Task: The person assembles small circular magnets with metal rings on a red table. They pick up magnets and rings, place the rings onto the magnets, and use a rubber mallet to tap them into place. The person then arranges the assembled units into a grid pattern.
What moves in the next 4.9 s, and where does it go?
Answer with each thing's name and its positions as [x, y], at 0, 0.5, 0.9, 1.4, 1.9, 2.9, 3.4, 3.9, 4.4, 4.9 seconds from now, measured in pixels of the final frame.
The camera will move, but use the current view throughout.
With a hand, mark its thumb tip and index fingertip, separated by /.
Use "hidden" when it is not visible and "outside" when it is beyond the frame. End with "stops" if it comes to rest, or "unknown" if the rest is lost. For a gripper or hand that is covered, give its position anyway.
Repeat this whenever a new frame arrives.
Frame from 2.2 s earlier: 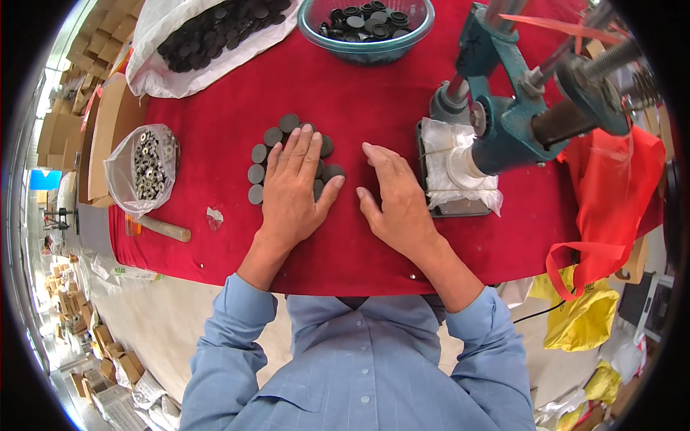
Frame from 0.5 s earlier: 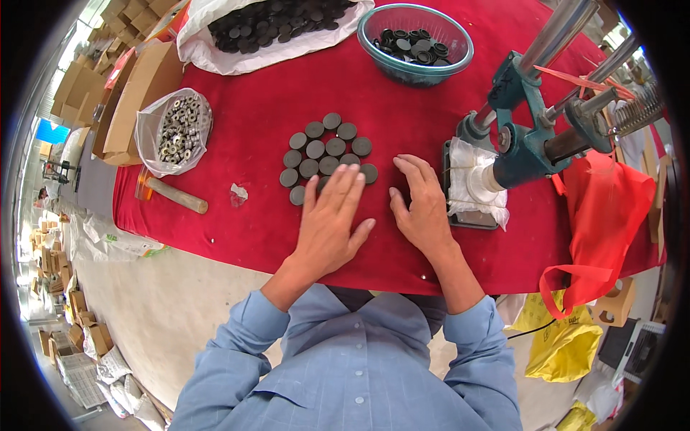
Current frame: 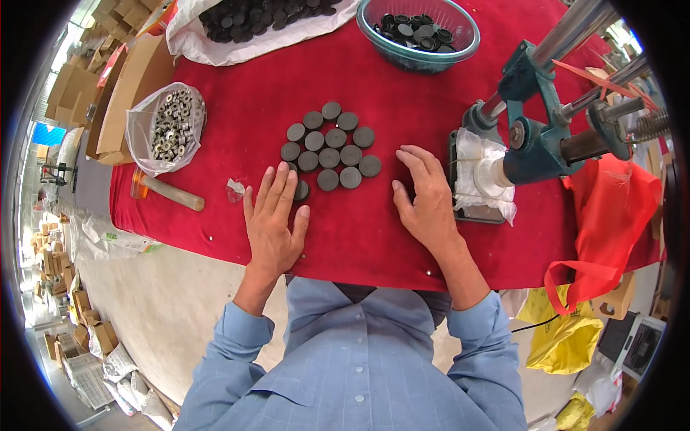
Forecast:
left hand: [299, 206]/[292, 171] [303, 221]/[300, 186] [306, 226]/[307, 191] [309, 203]/[307, 168] [320, 213]/[326, 181] [301, 187]/[288, 153] [307, 162]/[294, 130] [305, 162]/[296, 132] [313, 198]/[272, 145] [324, 200]/[269, 139]

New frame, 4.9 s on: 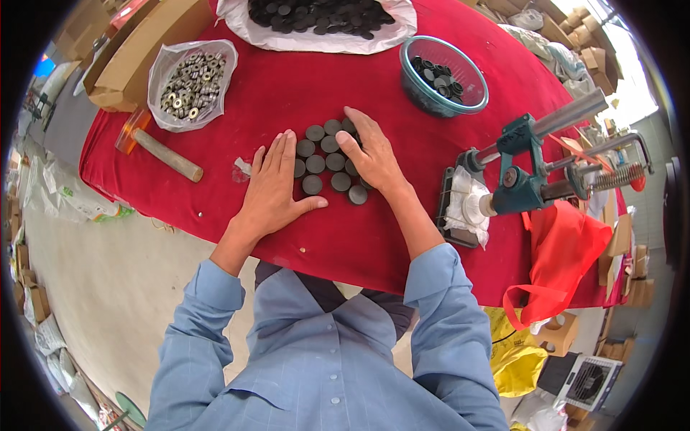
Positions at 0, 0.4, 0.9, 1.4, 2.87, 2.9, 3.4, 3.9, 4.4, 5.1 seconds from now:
left hand: [324, 203]/[290, 133] [324, 205]/[291, 130] [320, 205]/[293, 137] [335, 226]/[328, 179] [326, 213]/[334, 181] [325, 214]/[333, 180] [325, 235]/[338, 208] [297, 217]/[305, 186] [284, 207]/[289, 177] [298, 185]/[297, 155]
right hand: [338, 138]/[350, 111] [395, 145]/[386, 129] [388, 166]/[387, 146] [364, 213]/[369, 185] [367, 216]/[360, 198] [365, 218]/[357, 200] [354, 219]/[350, 204] [370, 214]/[366, 192] [371, 212]/[367, 193] [376, 207]/[372, 190]

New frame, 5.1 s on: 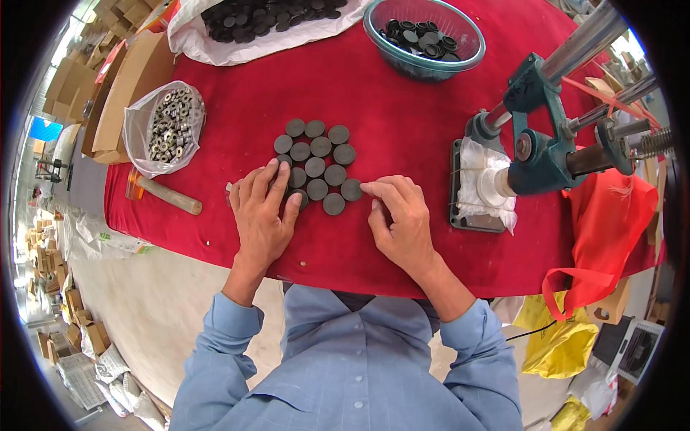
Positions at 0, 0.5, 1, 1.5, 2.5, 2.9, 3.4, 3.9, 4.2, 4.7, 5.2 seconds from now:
left hand: [294, 195]/[285, 165] [299, 172]/[285, 142] [300, 157]/[295, 125] [308, 217]/[307, 186] [337, 197]/[330, 160] [353, 194]/[348, 156] [321, 161]/[313, 134] [304, 151]/[295, 123] [309, 157]/[293, 128] [261, 169]/[253, 143] [299, 183]/[293, 154]
right hand: [378, 203]/[367, 187] [378, 202]/[370, 186] [382, 196]/[374, 180] [374, 204]/[359, 186] [378, 199]/[373, 171] stops

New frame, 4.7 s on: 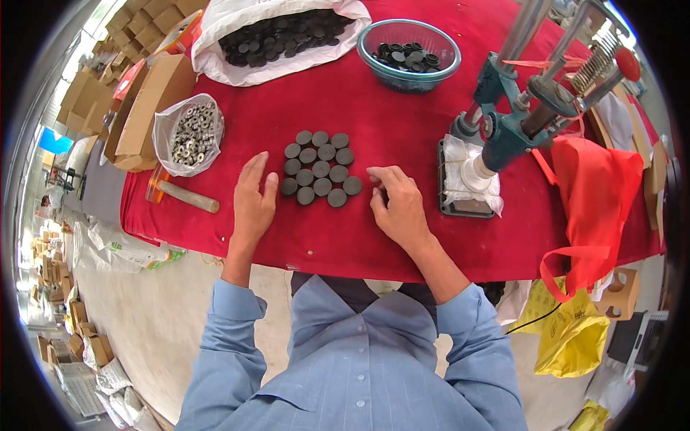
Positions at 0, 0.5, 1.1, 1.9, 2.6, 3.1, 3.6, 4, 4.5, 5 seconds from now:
cluster of dark round magnets: [319, 168] [321, 170] [321, 170] [321, 169] [328, 164] [327, 165] [326, 163] [337, 163] [349, 152] [347, 154]
left hand: [273, 174]/[266, 152] [306, 186]/[301, 162] [292, 175]/[286, 149] [310, 214]/[269, 166] [352, 203]/[298, 155] [309, 228]/[275, 185] [326, 214]/[284, 152] [341, 205]/[311, 132] [355, 191]/[322, 130] [216, 178]/[272, 136]
right hand: [378, 193]/[371, 173] [379, 195]/[371, 174] [377, 196]/[369, 175] [361, 194]/[361, 172] [368, 195]/[372, 165] [380, 196]/[368, 177] [384, 190]/[380, 165] [383, 187]/[383, 162] [396, 173]/[393, 150] [400, 167]/[399, 148]

